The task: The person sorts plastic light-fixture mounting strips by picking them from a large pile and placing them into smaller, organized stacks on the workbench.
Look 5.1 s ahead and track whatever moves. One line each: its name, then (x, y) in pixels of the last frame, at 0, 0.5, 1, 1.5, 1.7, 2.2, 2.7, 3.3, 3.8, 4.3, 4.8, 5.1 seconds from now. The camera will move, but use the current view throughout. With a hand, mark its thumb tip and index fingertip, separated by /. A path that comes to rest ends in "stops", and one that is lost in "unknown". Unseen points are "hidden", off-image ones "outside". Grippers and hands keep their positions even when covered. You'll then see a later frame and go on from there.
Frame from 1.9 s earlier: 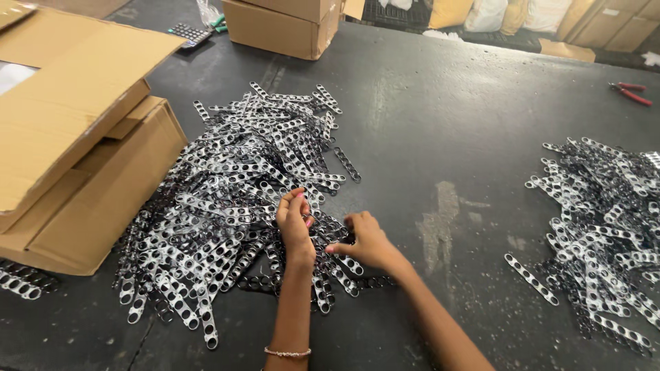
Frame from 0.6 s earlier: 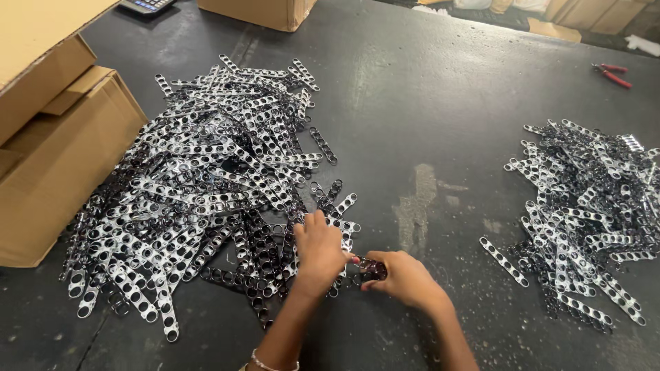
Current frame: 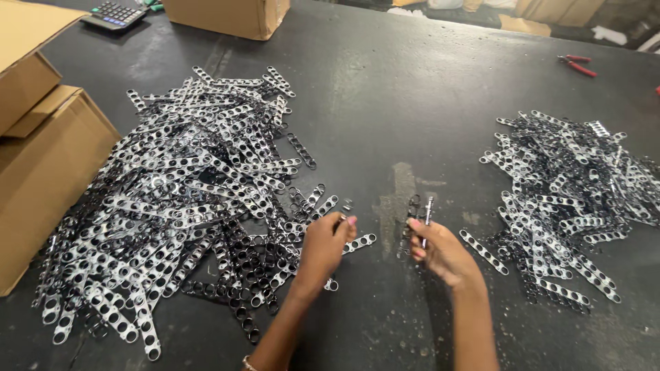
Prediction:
bunch of plastic mounting strips: (421, 225) (389, 242) (394, 235) (395, 237) (392, 238) (378, 240) (379, 237) (401, 244) hidden hidden hidden hidden
bunch of plastic mounting strips: hidden hidden hidden hidden hidden hidden hidden hidden hidden (313, 219) (374, 251) (390, 236)
black mounting strips: (343, 214) (350, 244) (329, 230) (323, 228) (355, 242) hidden hidden hidden hidden hidden hidden hidden
left hand: (350, 218)/(350, 230) (349, 210)/(356, 224) (324, 205)/(339, 203) (316, 200)/(331, 198) (352, 215)/(369, 215) (363, 215)/(383, 214) (318, 198)/(329, 195) (301, 190)/(310, 187) (294, 188)/(302, 184) (276, 192)/(281, 186) (332, 212)/(330, 206) (384, 243)/(374, 234)
right hand: (415, 222)/(417, 232) (394, 220)/(369, 230) (375, 239)/(374, 242) (384, 255)/(396, 258) (385, 237)/(378, 245) (371, 237)/(365, 242) (373, 233)/(371, 237) (392, 247)/(395, 249) (550, 182)/(607, 194) (298, 237)/(322, 201) (370, 232)/(362, 229) (398, 222)/(387, 215)

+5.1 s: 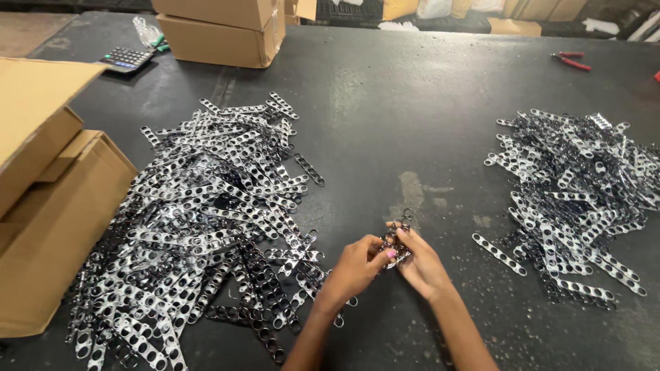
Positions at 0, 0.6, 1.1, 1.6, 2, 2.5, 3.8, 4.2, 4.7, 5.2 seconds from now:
bunch of plastic mounting strips: (396, 245) (406, 231) (367, 266) (372, 251) (418, 244) (395, 250) hidden hidden hidden hidden
bunch of silver mounting strips: hidden hidden hidden hidden hidden hidden hidden (301, 250) (376, 246) (398, 241)
black mounting strips: hidden (363, 227) (326, 216) (323, 217) (369, 232) (372, 234) hidden hidden hidden hidden
left hand: (391, 252)/(381, 244) (361, 239)/(360, 236) (327, 224)/(331, 213) (327, 227)/(328, 212) (375, 243)/(361, 226) (384, 249)/(374, 251) (250, 213)/(242, 207) (255, 214)/(253, 207) (368, 237)/(368, 242) (342, 220)/(355, 227)
right hand: (402, 231)/(391, 225) (394, 235)/(388, 242) (371, 278)/(372, 263) (374, 265)/(382, 257) (414, 227)/(405, 230) (398, 235)/(382, 234) (488, 195)/(510, 205) (304, 278)/(302, 244) (378, 246)/(367, 244) (401, 230)/(387, 237)

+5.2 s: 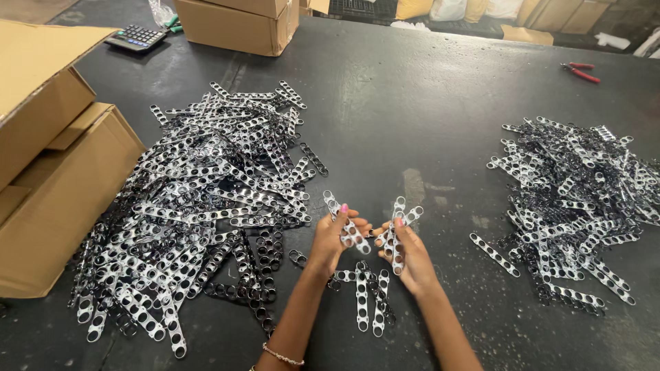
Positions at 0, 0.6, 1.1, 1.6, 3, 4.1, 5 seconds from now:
bunch of silver mounting strips: (397, 233) (384, 241) (395, 242) (408, 247) (401, 248) (558, 228) hidden
few silver mounting strips: (345, 223) (353, 218) (353, 222) (332, 216) (367, 232) hidden hidden
left hand: (343, 208)/(355, 217) (373, 225)/(376, 230) (370, 223)/(366, 231) (342, 209)/(337, 218) (377, 228)/(381, 234) (327, 197)/(332, 196) (359, 231)/(351, 225)
right hand: (401, 222)/(386, 228) (395, 227)/(367, 245) (398, 223)/(382, 244) (416, 219)/(394, 250) (408, 222)/(383, 243) (534, 228)/(555, 237) (391, 242)/(386, 245)

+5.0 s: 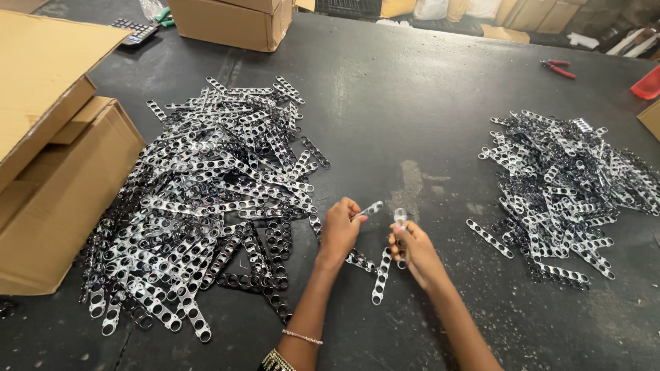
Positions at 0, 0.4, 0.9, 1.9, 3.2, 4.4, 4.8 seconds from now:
bunch of silver mounting strips: (400, 235) (413, 218) (408, 255) (410, 247) hidden hidden hidden
bunch of plastic mounting strips: hidden hidden hidden hidden hidden (401, 237) (385, 210)
silver mounting strip: (382, 276) (382, 276) (382, 276) (382, 276) (343, 244) hidden hidden
left hand: (365, 217)/(357, 212) (380, 221)/(377, 221) (357, 259)/(355, 246) (360, 203)/(364, 200) (253, 190)/(245, 182) (328, 228)/(333, 220) (323, 213)/(330, 212)
right hand: (397, 226)/(392, 230) (414, 201)/(408, 214) (390, 259)/(400, 266) (401, 237)/(401, 244) (350, 248)/(362, 238) (389, 237)/(381, 236) (370, 213)/(391, 226)

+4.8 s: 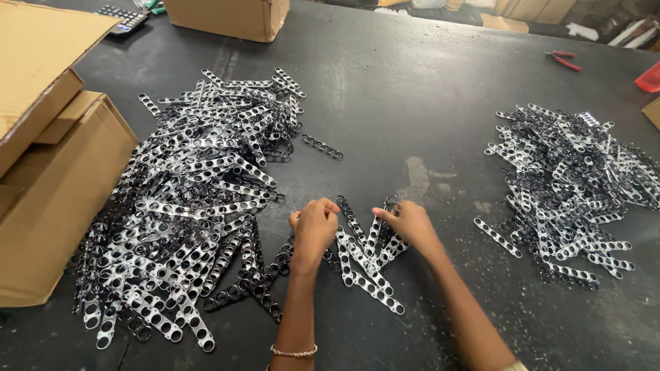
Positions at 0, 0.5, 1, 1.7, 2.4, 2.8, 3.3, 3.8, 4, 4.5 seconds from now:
bunch of plastic mounting strips: (392, 209) (389, 199) (348, 200) (375, 183) (379, 212) (377, 215) (402, 199) (397, 201) (398, 212) (414, 200)
black and silver mounting strips: hidden hidden hidden (333, 190) (330, 187) (330, 186) (340, 198) (369, 212) (365, 210) (357, 206)
left hand: (329, 214)/(336, 212) (327, 201)/(330, 202) (326, 200)/(327, 202) (341, 204)/(348, 194) (339, 197)/(348, 200) (340, 194)/(348, 197) (347, 198)/(358, 198) (373, 212)/(380, 212) (367, 208)/(377, 208) (362, 200)/(372, 201)
right hand: (376, 213)/(398, 226) (384, 186)/(389, 193) (343, 217)/(358, 211) (358, 198)/(367, 206) (366, 229)/(383, 230) (370, 228)/(379, 226) (386, 208)/(386, 214) (383, 208)/(379, 214) (406, 188)/(380, 201) (406, 200)/(400, 208)

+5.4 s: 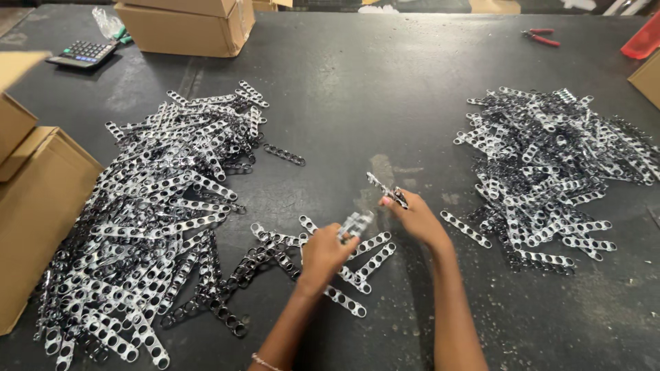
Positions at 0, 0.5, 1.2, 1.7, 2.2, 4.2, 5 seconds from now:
bunch of plastic mounting strips: (388, 192) (371, 185) (534, 142) hidden hidden hidden hidden
bunch of silver mounting strips: (373, 255) (373, 255) (373, 255) (371, 258) (334, 260) hidden hidden
left hand: (357, 240)/(343, 237) (377, 204)/(368, 201) (294, 214)/(287, 199) (275, 216)/(273, 205) (281, 216)/(282, 209) (286, 229)/(263, 222) (279, 211)/(281, 220)
right hand: (383, 200)/(383, 206) (373, 197)/(360, 200) (520, 153)/(534, 146) (383, 267)/(372, 250) (318, 275)/(335, 256) (503, 171)/(535, 161) (307, 251)/(307, 260)

